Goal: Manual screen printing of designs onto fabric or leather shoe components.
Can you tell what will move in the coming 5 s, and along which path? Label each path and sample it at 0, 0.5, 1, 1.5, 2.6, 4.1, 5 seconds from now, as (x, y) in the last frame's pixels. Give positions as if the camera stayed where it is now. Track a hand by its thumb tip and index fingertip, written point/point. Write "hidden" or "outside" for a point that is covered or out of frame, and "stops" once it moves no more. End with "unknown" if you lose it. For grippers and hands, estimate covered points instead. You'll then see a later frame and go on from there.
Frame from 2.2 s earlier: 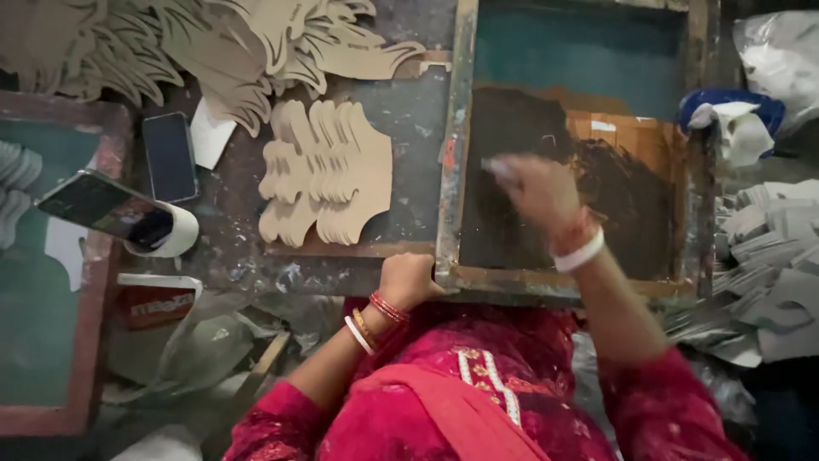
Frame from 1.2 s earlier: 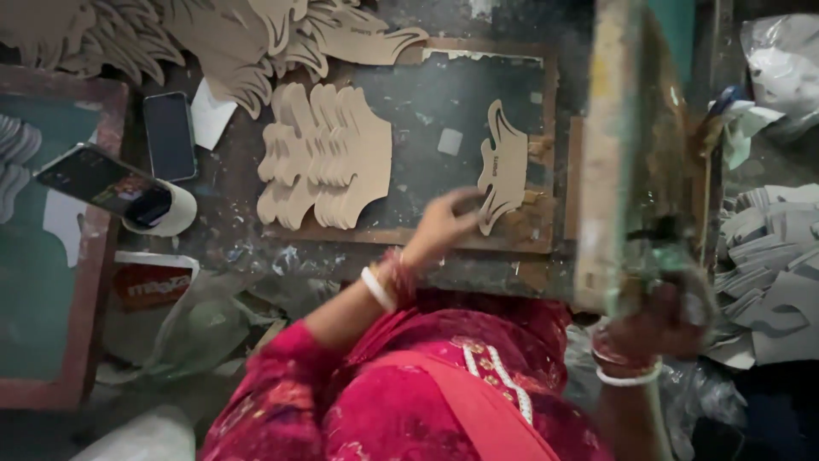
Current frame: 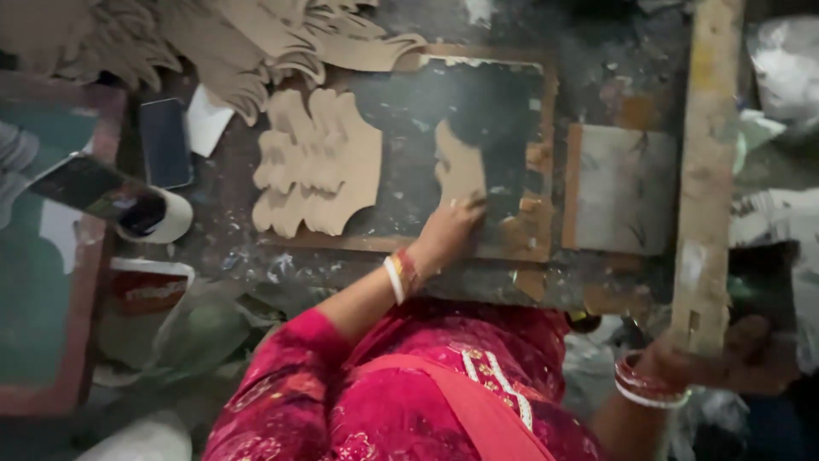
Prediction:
wooden screen printing frame: (710, 147) (724, 167) (607, 143) (572, 148) (728, 140) (709, 165) (573, 149)
small flat squeegee: (763, 282) (777, 292) (584, 273) (496, 118) (786, 264) (764, 276) (501, 119)
tan shoe cutout: (462, 173) (524, 163) (498, 171) hidden (510, 159) hidden hidden
tan shoe cutout: (365, 164) (365, 164) (365, 164) (365, 164) (365, 164) (514, 156) hidden
left hand: (475, 226)/(484, 212) (513, 213)/(537, 203) (486, 290)/(494, 283) (439, 283)/(420, 266) (498, 152)/(495, 147) (515, 215)/(532, 197) (440, 286)/(419, 269)
right hand: (710, 310)/(751, 324) (724, 306)/(773, 328) (586, 274)/(590, 259) (501, 136)/(493, 119) (737, 313)/(782, 320) (737, 321)/(767, 325) (500, 134)/(492, 115)

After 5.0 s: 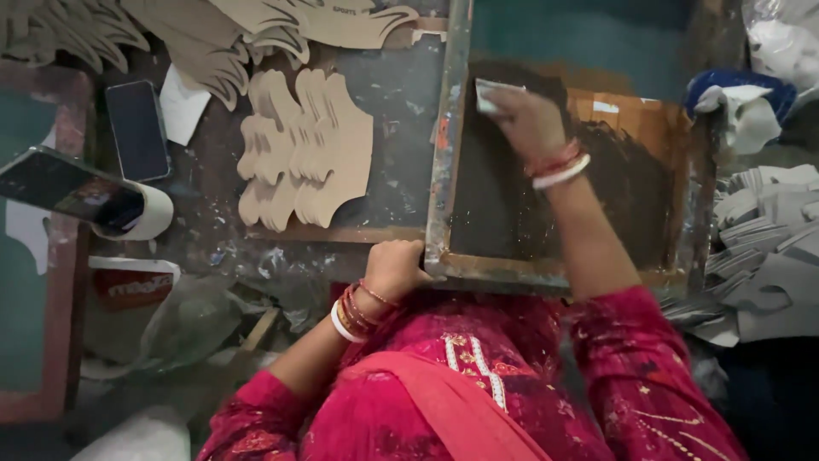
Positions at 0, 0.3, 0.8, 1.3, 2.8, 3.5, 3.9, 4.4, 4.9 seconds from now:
wooden screen printing frame: (576, 128) (569, 127) (680, 114) (755, 96) (693, 128) (580, 127) (586, 116) (719, 92) (722, 79)
small flat squeegee: (498, 97) (486, 235) (718, 244) (794, 249) (730, 249) (500, 103) (504, 241) (771, 229) (766, 233)
tan shoe cutout: hidden hidden (502, 144) outside hidden hidden hidden hidden hidden
tan shoe cutout: (354, 149) (354, 149) (354, 149) (354, 149) (516, 144) hidden hidden (509, 131) hidden
left hand: (438, 276)/(416, 258) (433, 272)/(413, 257) (480, 183)/(471, 163) (363, 65)/(347, 56) (513, 228)/(525, 221) (437, 271)/(417, 258) (449, 274)/(435, 256) (492, 122)/(489, 120) (371, 175)/(358, 155)
right hand: (497, 114)/(488, 93) (494, 253)/(475, 234) (651, 321)/(726, 292) (782, 301)/(800, 290) (736, 290)/(753, 292) (494, 121)/(485, 103) (508, 273)/(491, 247) (693, 257)/(767, 276) (727, 288)/(775, 276)

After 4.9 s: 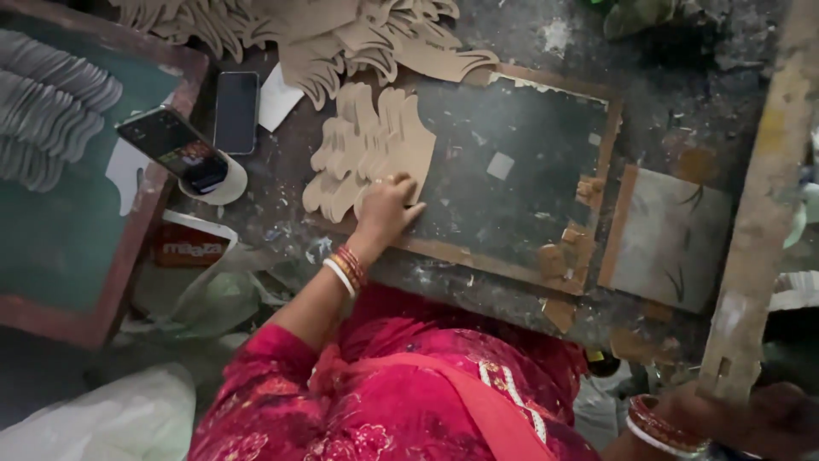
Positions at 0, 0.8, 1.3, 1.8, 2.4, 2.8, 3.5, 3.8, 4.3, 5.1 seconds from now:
wooden screen printing frame: (768, 192) (772, 236) (732, 225) (617, 200) (617, 199) (618, 189) (772, 251) (743, 272) (761, 258) (789, 235)
small flat squeegee: (793, 346) (812, 360) (759, 347) (593, 285) (539, 162) (522, 275) hidden hidden hidden outside
tan shoe cutout: (413, 156) (569, 168) (557, 200) hidden hidden hidden (546, 131) (386, 49) stops
tan shoe cutout: hidden (412, 163) (412, 163) (412, 163) (412, 163) (412, 163) (412, 163) (402, 158) (404, 160) (560, 155)
left hand: (421, 204)/(414, 185) (555, 218)/(576, 207) (547, 274)/(553, 267) (466, 300)/(449, 280) (455, 303)/(439, 284) (469, 304)/(445, 283) (513, 147)/(515, 148) (413, 214)/(412, 191) (408, 199)/(407, 192) (550, 206)/(563, 193)
right hand: (747, 391)/(799, 392) (758, 388)/(805, 411) (756, 384)/(768, 381) (595, 290)/(596, 278) (541, 169)/(540, 156) (522, 305)/(515, 280) (692, 293)/(719, 289) (665, 260)/(693, 256) (648, 245)/(679, 244) (758, 381)/(803, 403)

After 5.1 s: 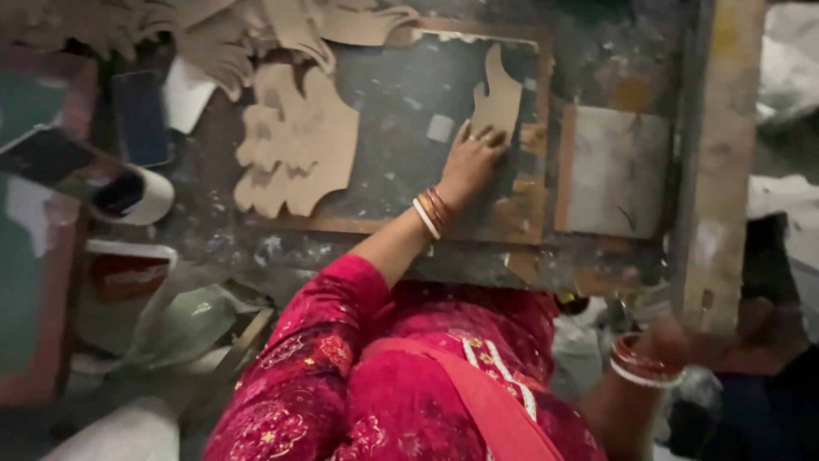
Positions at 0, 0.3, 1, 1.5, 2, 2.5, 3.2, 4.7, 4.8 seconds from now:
wooden screen printing frame: (719, 147) (713, 158) (568, 129) (565, 135) (625, 135) (716, 131) (675, 155) (649, 130) (611, 122)
small flat squeegee: (772, 256) (766, 269) (493, 211) (484, 179) (621, 239) hidden hidden (656, 242) (566, 244)
tan shoe cutout: (498, 109) (502, 148) hidden hidden (502, 150) (460, 63) hidden hidden hidden
fanned stack of tan shoe cutouts: (294, 141) (294, 141) (294, 141) (294, 141) (294, 141) (294, 141) (340, 151) (356, 134) (356, 134)
left hand: (498, 163)/(508, 148) (506, 203)/(514, 187) (443, 245)/(429, 245) (429, 271)/(408, 260) (500, 287)/(514, 235) (434, 81)/(440, 91) (382, 166)/(335, 122) (508, 246)/(518, 234) (460, 229)/(469, 228)
right hand: (711, 290)/(752, 301) (735, 316)/(776, 324) (508, 227)/(503, 207) (487, 191)/(485, 187) (640, 274)/(648, 258) (687, 273)/(737, 284) (691, 304)/(729, 280) (649, 263)/(659, 250) (582, 260)/(587, 243)

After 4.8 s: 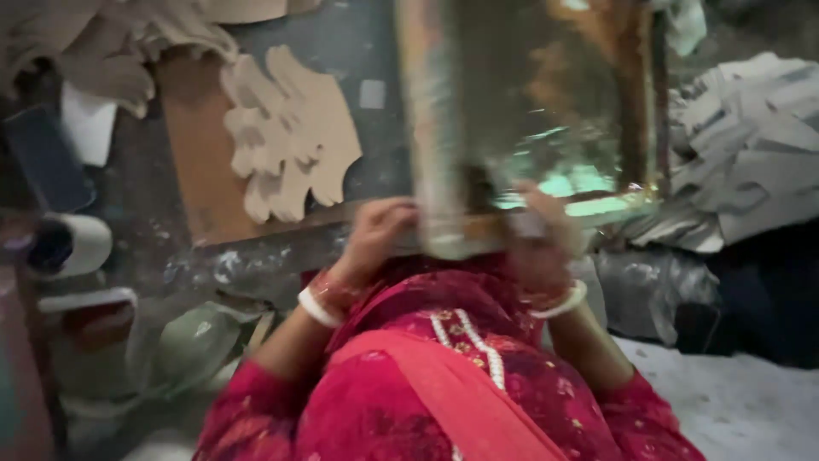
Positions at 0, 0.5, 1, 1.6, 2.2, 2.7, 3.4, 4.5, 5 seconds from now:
wooden screen printing frame: (531, 70) (503, 84) (514, 93) (501, 86) (489, 80) (544, 81) (569, 93) (529, 71) (554, 70)
small flat squeegee: (512, 211) (596, 149) (516, 171) (417, 45) (447, 199) (585, 188) (624, 197) (542, 202) (605, 194)
tan shoe cutout: (330, 122) (330, 122) (330, 122) (330, 122) (330, 122) (330, 122) (354, 140) (413, 134) (413, 134)
left hand: (408, 216)/(419, 211) (404, 249)/(384, 227) (411, 246)/(389, 223) (407, 254)/(378, 239) (401, 255)/(379, 240) (423, 111)/(423, 108) (373, 186)/(372, 173) (446, 233)/(454, 221) (472, 242)/(485, 194)
right hand: (530, 224)/(532, 206) (606, 155)/(601, 140) (519, 180)/(524, 166) (423, 54)/(413, 37) (458, 222)/(445, 205) (581, 219)/(600, 196) (629, 228)/(639, 220) (551, 201)/(554, 189) (613, 222)/(613, 201)

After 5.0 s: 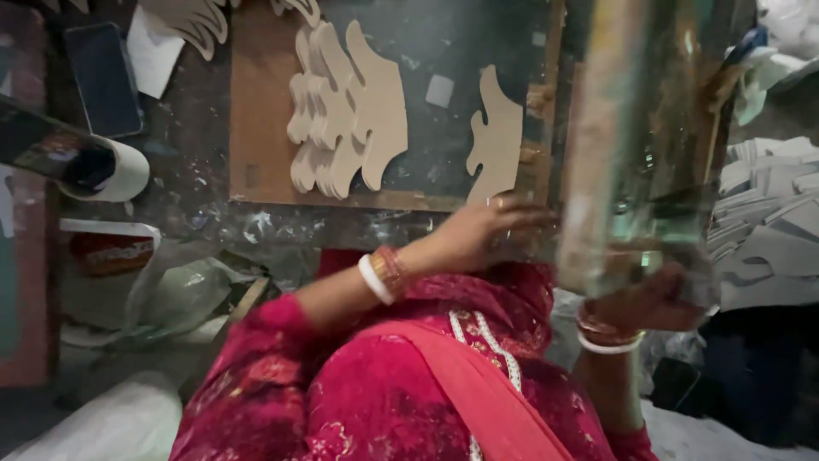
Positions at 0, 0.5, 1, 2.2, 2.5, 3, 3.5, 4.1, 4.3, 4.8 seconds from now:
wooden screen printing frame: (653, 102) (717, 122) (675, 118) (569, 94) (568, 85) (638, 94) (655, 115) (691, 116) (706, 128) (623, 83)
small flat squeegee: (672, 237) (778, 233) (728, 223) (488, 125) (494, 199) (662, 217) (697, 234) (741, 232) (760, 236) (617, 212)
tan shoe cutout: (499, 138) (510, 64) (505, 113) hidden hidden (506, 124) hidden hidden hidden hidden
tan shoe cutout: (385, 105) (385, 105) (385, 105) (385, 105) (385, 105) (385, 105) (378, 109) (507, 59) (509, 88) (500, 108)
left hand: (520, 254)/(547, 210) (500, 116)/(524, 112) (495, 177)/(522, 169) (426, 232)/(406, 226) (431, 242)/(408, 224) (483, 110)/(483, 103) (399, 164)/(387, 133) (507, 122)/(523, 105) (512, 158)/(525, 136) (495, 219)/(509, 207)
right hand: (676, 266)/(677, 246) (790, 283)/(797, 278) (737, 266)/(744, 265) (490, 139)/(477, 127) (506, 223)/(495, 199) (658, 243)/(686, 228) (689, 269)/(699, 261) (741, 274)/(736, 285) (767, 276)/(755, 287) (634, 223)/(640, 212)

